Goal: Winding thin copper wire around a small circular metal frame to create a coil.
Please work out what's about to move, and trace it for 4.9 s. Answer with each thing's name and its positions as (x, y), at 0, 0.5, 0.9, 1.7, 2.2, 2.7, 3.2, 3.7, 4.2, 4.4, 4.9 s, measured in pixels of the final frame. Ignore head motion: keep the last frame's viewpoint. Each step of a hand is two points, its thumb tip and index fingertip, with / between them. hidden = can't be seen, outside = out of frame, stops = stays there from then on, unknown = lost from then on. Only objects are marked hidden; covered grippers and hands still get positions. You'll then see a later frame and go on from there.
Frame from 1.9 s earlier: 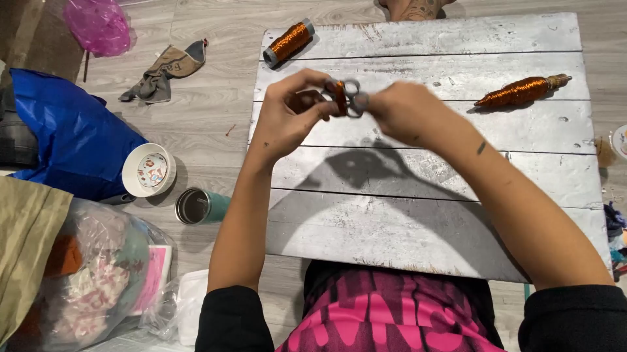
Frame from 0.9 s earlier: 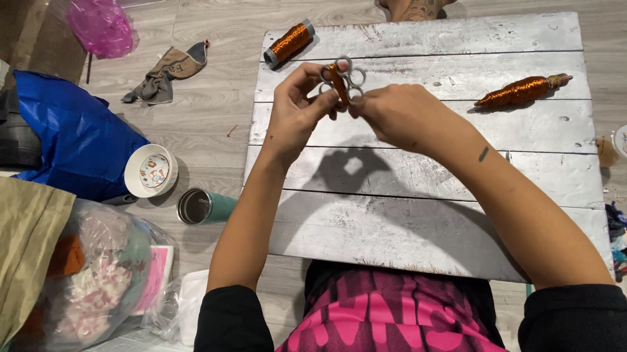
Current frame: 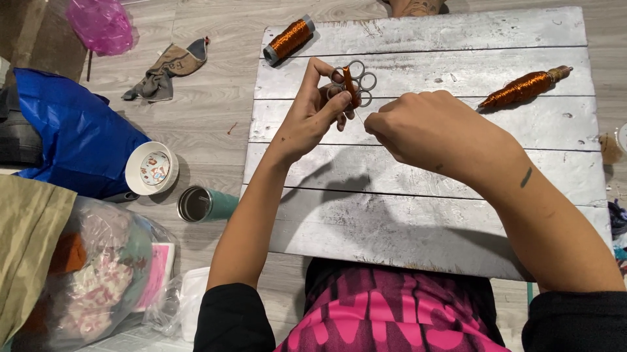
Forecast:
gray multi-ring metal frame with copper coil: (353, 85) (355, 88) (365, 105) (360, 105) (317, 59) (277, 46) (259, 42) (323, 64) (224, 40) (202, 41) (199, 48)
left hand: (349, 94)/(337, 82) (352, 97)/(340, 82) (365, 114)/(353, 100) (353, 116)/(349, 95) (312, 73)/(305, 62) (272, 58)/(266, 50) (260, 54)/(252, 49) (319, 77)/(305, 71) (224, 48)/(217, 47) (201, 50)/(193, 48) (204, 51)/(192, 46)
right hand: (394, 131)/(395, 135) (393, 127)/(401, 136) (395, 92)/(388, 91) (380, 86)/(378, 80) (364, 111)/(371, 116) (371, 112)/(369, 111) (390, 108)/(381, 106) (345, 100)/(348, 110) (365, 113)/(372, 118) (385, 118)/(391, 119) (404, 115)/(408, 92)

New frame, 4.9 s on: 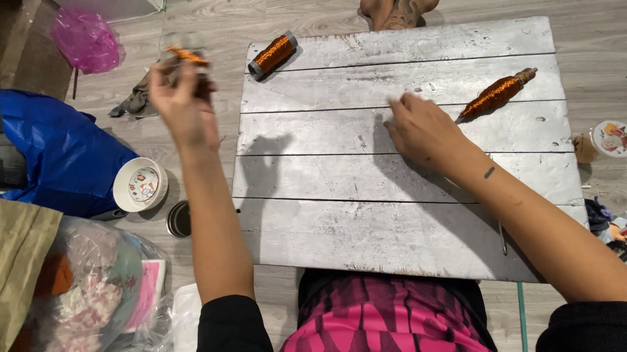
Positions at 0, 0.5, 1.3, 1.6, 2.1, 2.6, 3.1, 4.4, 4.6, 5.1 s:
gray multi-ring metal frame with copper coil: (186, 61) (316, 86) (348, 112) (357, 121) (333, 95) (361, 127) (331, 92) (362, 122) (359, 116) (336, 89)
left hand: (191, 64)/(179, 58) (313, 91)/(303, 84) (345, 117)/(341, 105) (352, 131)/(349, 119) (328, 99)/(324, 91) (356, 131)/(353, 120) (326, 96)/(322, 88) (355, 132)/(357, 117) (352, 123)/(351, 105) (332, 95)/(329, 81)
right hand: (389, 122)/(392, 100) (326, 124)/(340, 129) (365, 82)/(360, 90) (379, 75)/(371, 76) (370, 121)/(366, 126) (377, 74)/(376, 83) (362, 133)/(359, 138) (388, 87)/(375, 86) (378, 105)/(366, 108) (371, 128)/(367, 136)

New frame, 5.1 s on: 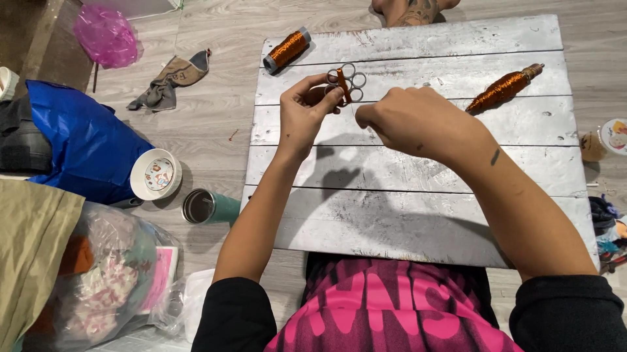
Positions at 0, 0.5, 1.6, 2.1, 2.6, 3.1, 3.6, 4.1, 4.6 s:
gray multi-ring metal frame with copper coil: (345, 84) (365, 107) (361, 109) (350, 89) (366, 105) (333, 76) (354, 99) (359, 108) (362, 108)
left hand: (341, 89)/(337, 76) (357, 120)/(355, 96) (352, 121)/(352, 97) (347, 95)/(344, 79) (360, 116)/(360, 95) (330, 86)/(323, 67) (351, 107)/(351, 88) (353, 118)/(353, 94) (362, 127)/(358, 105)
right hand: (378, 122)/(374, 130) (387, 76)/(374, 79) (377, 80)/(364, 84) (375, 106)/(369, 112) (383, 69)/(375, 70) (366, 114)/(362, 118) (369, 86)/(362, 83) (381, 78)/(369, 74) (375, 91)/(367, 86)

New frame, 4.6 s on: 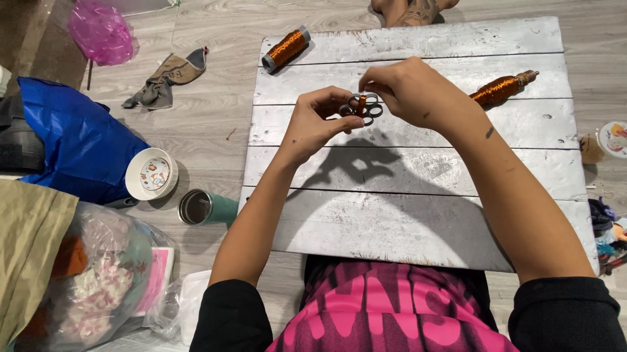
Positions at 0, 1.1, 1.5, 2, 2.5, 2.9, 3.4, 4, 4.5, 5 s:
gray multi-ring metal frame with copper coil: (362, 109) (375, 132) (379, 129) (379, 137) (374, 117) (363, 107) (365, 112) (364, 112) (364, 113) (360, 108)
left hand: (362, 128)/(359, 105) (377, 142)/(380, 100) (379, 138)/(382, 122) (377, 145)/(388, 118) (373, 125)/(366, 110) (365, 113)/(356, 104) (361, 123)/(359, 108) (363, 118)/(356, 108) (361, 123)/(358, 109) (356, 117)/(355, 104)
right hand: (376, 91)/(367, 86) (388, 132)/(385, 129) (407, 140)/(391, 99) (401, 113)/(389, 118) (386, 137)/(390, 141) (388, 132)/(387, 135) (373, 86)/(368, 89) (370, 67)/(362, 73) (385, 64)/(371, 71) (386, 91)/(373, 90)

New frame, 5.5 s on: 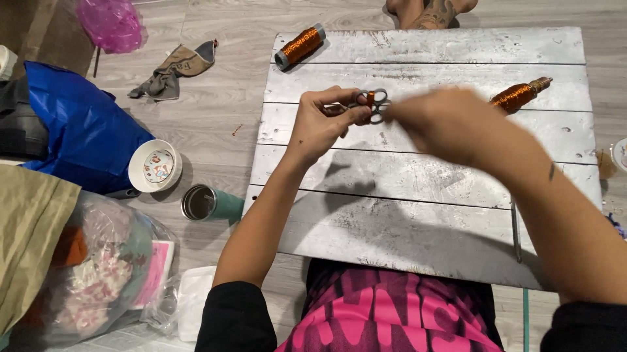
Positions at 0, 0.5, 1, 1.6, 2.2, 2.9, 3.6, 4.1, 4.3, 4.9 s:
gray multi-ring metal frame with copper coil: (372, 106) (371, 105) (370, 106) (381, 110) (383, 112) (386, 117) (374, 103) (377, 111) (377, 112) (381, 119)
left hand: (369, 114)/(368, 98) (369, 108)/(367, 96) (367, 109)/(365, 97) (376, 115)/(378, 104) (379, 119)/(381, 106) (380, 123)/(382, 113) (374, 110)/(375, 100) (374, 114)/(375, 107) (376, 115)/(378, 106) (383, 130)/(382, 115)
right hand: (398, 118)/(388, 122) (395, 150)/(389, 156) (395, 163)/(389, 170) (392, 154)/(385, 156) (407, 126)/(396, 126) (403, 82)/(392, 86) (394, 121)/(393, 129) (389, 101)/(391, 103) (395, 100)/(394, 98) (399, 96)/(399, 93)

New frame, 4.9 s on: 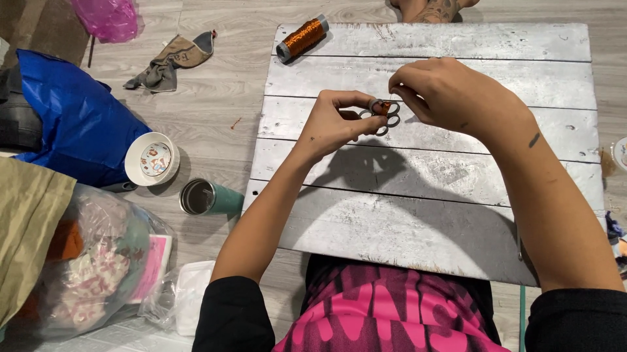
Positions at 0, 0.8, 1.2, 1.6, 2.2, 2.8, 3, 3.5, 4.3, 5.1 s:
gray multi-ring metal frame with copper coil: (382, 115) (378, 117) (379, 120) (386, 118) (350, 91) (277, 59) (245, 52) (293, 74) (298, 94) (242, 68)
tapered spindle of copper wire: (517, 97) (517, 97) (517, 97) (517, 97) (456, 95) (509, 77) (523, 77) (524, 89) stops
left hand: (384, 126)/(383, 111) (382, 122)/(381, 112) (383, 125)/(381, 117) (387, 124)/(386, 114) (348, 87)/(348, 75) (268, 51)/(270, 43) (231, 45)/(232, 38) (288, 66)/(285, 54) (286, 81)/(292, 73) (227, 59)/(231, 50)
right hand: (401, 93)/(401, 90) (399, 91)/(398, 90) (399, 91)/(396, 90) (398, 103)/(392, 102) (469, 106)/(457, 85) (517, 93)/(503, 67) (531, 93)/(519, 70) (467, 100)/(469, 35) (348, 70)/(351, 79) (409, 69)/(413, 74)

